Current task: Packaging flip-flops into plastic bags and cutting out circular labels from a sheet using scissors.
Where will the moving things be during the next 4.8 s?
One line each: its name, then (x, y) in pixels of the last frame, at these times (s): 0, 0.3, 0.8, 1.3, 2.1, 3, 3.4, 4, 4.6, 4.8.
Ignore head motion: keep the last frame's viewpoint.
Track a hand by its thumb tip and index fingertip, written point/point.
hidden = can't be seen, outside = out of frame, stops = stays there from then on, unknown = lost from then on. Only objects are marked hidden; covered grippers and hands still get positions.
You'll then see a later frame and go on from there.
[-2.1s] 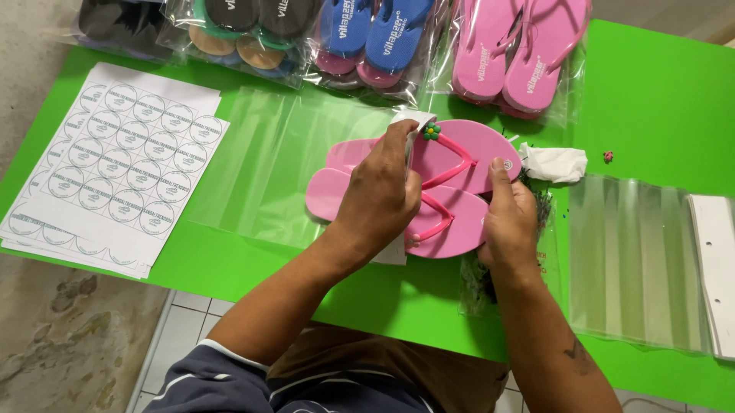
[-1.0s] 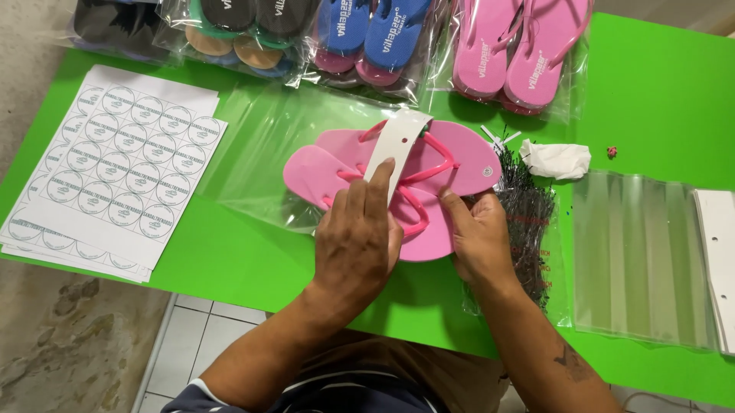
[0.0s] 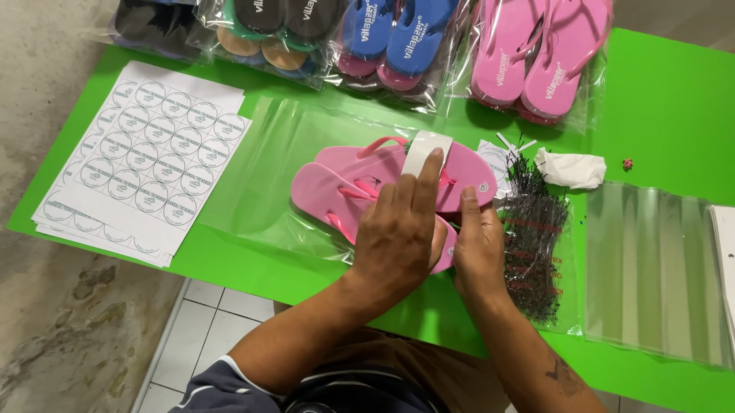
pair of pink flip-flops with flower charms: (390, 201) (392, 197) (384, 197) (372, 183) (366, 188) (364, 204) (363, 204) (358, 204) stops
clear plastic bag with white header: (327, 184) (336, 176) (362, 190) (376, 197) (380, 206) (374, 212) stops
left hand: (426, 207)/(436, 149) (433, 190)/(449, 138) (444, 233)/(467, 189) (457, 278)/(483, 237) (312, 145)/(285, 140) (301, 147)/(293, 149) (297, 144)/(290, 147) (280, 150)/(286, 140) (257, 175)/(251, 158) (250, 185)/(249, 163)
right hand: (469, 189)/(443, 189) (450, 203)/(447, 195) (436, 214)/(443, 195) (416, 206)/(420, 188) (405, 228)/(426, 209) (403, 235)/(415, 238) (405, 237)/(444, 227) (427, 226)/(445, 216) (387, 285)/(411, 223) (383, 279)/(413, 224)

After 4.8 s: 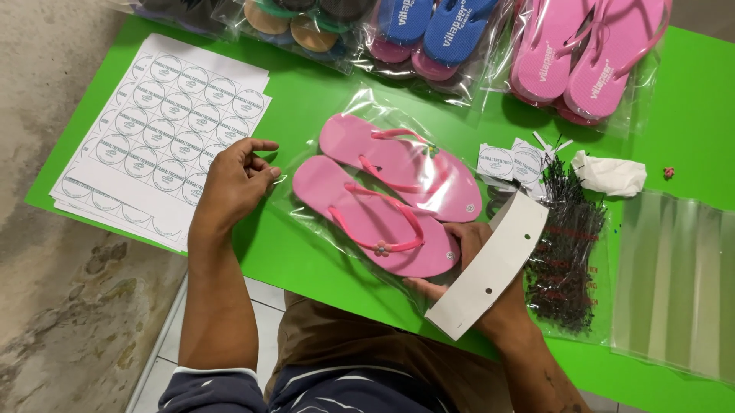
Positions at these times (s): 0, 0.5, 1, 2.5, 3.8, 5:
pair of pink flip-flops with flower charms: (387, 195) (391, 184) (377, 183) stops
small cut-out logo label: hidden hidden hidden hidden (628, 192) (645, 189)
left hand: (276, 173)/(275, 150) (288, 168)/(281, 145) (279, 156)/(263, 135) (516, 147)/(512, 153) (585, 170)/(578, 161) (596, 191)/(584, 177)
right hand: (411, 278)/(445, 224) (416, 270)/(446, 218) (511, 280)/(498, 271) (580, 190)/(583, 183) (588, 193)/(594, 181) (588, 191)/(593, 184)

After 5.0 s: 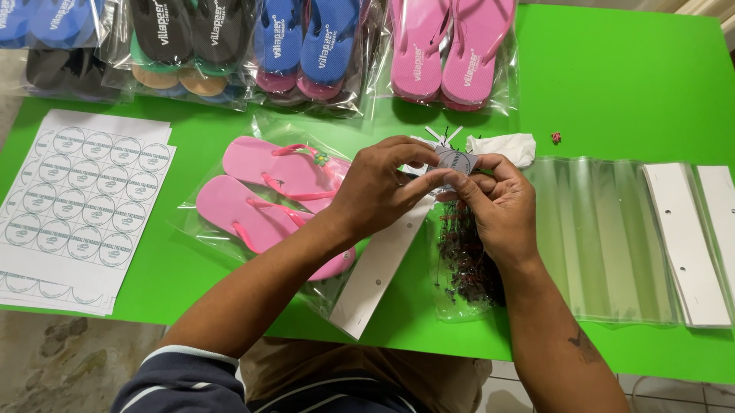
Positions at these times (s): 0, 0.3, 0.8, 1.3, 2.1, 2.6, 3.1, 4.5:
pair of pink flip-flops with flower charms: (284, 204) (284, 204) (284, 204) (284, 204) (284, 204) (284, 204) (284, 204) (320, 245)
clear plastic bag with white header: (301, 220) (301, 220) (301, 220) (301, 220) (290, 220) (290, 219) (292, 226) (334, 230)
small cut-out logo label: (455, 165) (434, 154) (433, 174) (419, 177) (375, 269) (296, 233) (301, 241) (306, 189)
left hand: (448, 173)/(440, 162) (425, 147)/(420, 146) (431, 173)/(433, 166) (350, 210)/(346, 199) (345, 356)/(328, 325) (321, 328)/(324, 321) (310, 336)/(314, 332) (263, 137)/(265, 146)
right hand: (451, 173)/(459, 166) (463, 164)/(485, 147) (442, 178)/(447, 178) (437, 180)/(443, 191) (404, 270)/(408, 283) (344, 233)/(357, 245) (383, 273)/(387, 306) (368, 149)/(376, 151)

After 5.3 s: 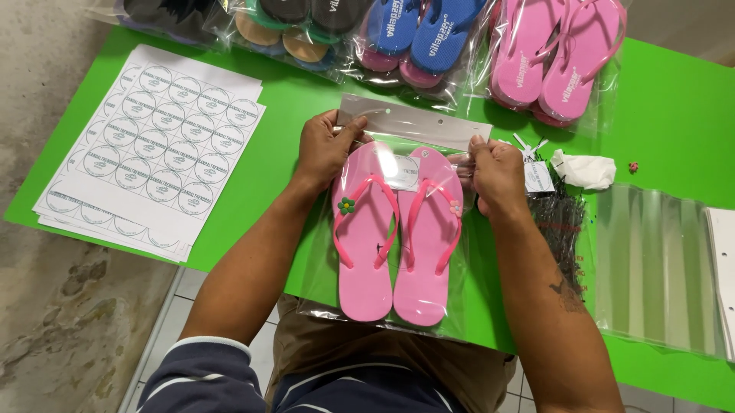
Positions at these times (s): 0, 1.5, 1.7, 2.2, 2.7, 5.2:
pair of pink flip-flops with flower charms: (397, 232) outside (685, 100) (683, 94) (693, 85) (690, 77)
clear plastic bag with white header: (400, 218) outside (699, 91) (695, 85) (710, 72) (704, 62)
small cut-out logo label: (400, 172) outside (705, 48) (704, 45) (720, 37) (695, 26)
shortened sheet of circular labels: (156, 145) (156, 145) (156, 145) (156, 145) (156, 145) (185, 151)
left hand: (364, 117)/(360, 123) outside (688, 32)/(673, 0) (445, 204)/(442, 167) (466, 212)/(447, 173) (158, 156)/(80, 145)
right hand: (475, 138)/(464, 151) outside (717, 151)/(718, 154) (701, 146)/outside (676, 105)/(727, 102) (644, 278)/(639, 277)

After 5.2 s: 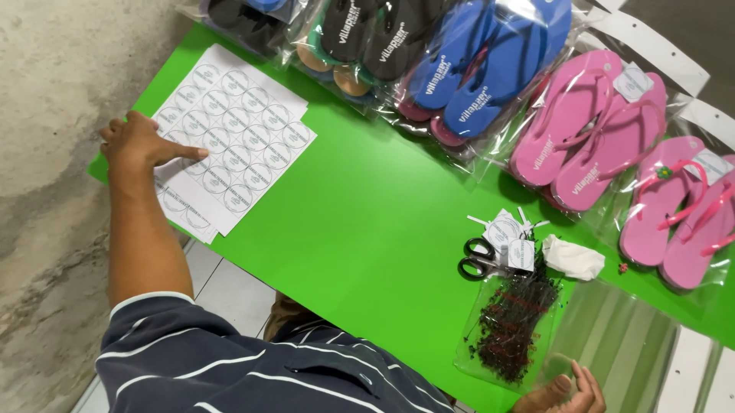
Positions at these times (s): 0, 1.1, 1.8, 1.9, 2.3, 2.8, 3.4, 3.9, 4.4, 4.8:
shortened sheet of circular labels: (230, 143) (290, 163) (388, 226) (380, 213) (382, 198) stops
black-handled scissors: (489, 264) (489, 264) (489, 264) (483, 257) (483, 256) (422, 277) (412, 272) (407, 276) (461, 289) (470, 254)
left hand: (206, 152)/(149, 128) (260, 188)/(252, 169) (353, 170)/(359, 160) (348, 161)/(352, 150) (371, 156)/(361, 138) (404, 246)/(442, 287) (436, 313)/(427, 267) (413, 296)/(409, 273) (399, 278)/(387, 241) (359, 244)/(336, 202)
right hand: (566, 380)/(574, 371) (516, 331)/(526, 326) (460, 260)/(461, 254) (474, 266)/(482, 259) (463, 265)/(467, 270) (412, 324)/(409, 320) (424, 298)/(431, 295) (416, 293)/(421, 290) (430, 277)/(450, 275) (437, 249)/(471, 247)

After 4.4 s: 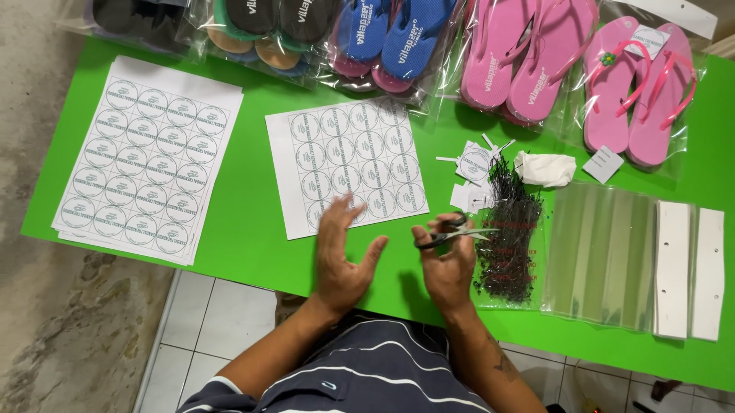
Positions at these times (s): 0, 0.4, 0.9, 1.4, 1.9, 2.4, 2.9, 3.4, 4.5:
shortened sheet of circular labels: (347, 168) (349, 169) (354, 186) (361, 167) (365, 195) (410, 118) (413, 108) (413, 105) (415, 115)
black-handled scissors: (452, 233) (453, 198) (443, 206) (487, 200) (485, 176) (490, 150) (488, 151) (497, 149) (492, 157)
left hand: (387, 238)/(364, 205) (339, 218)/(302, 184) (375, 276)/(387, 253) (357, 221)/(360, 211) (391, 229)/(409, 229) (446, 194)/(444, 179) (417, 172)/(404, 172) (417, 173)/(404, 175) (428, 176)/(422, 184)
right hand: (417, 228)/(436, 221) (416, 199)/(449, 187) (409, 216)/(433, 199) (444, 204)/(477, 182) (450, 187)/(484, 167) (465, 164)/(492, 147) (470, 167)/(498, 150) (475, 165)/(510, 150) (463, 157)/(506, 153)

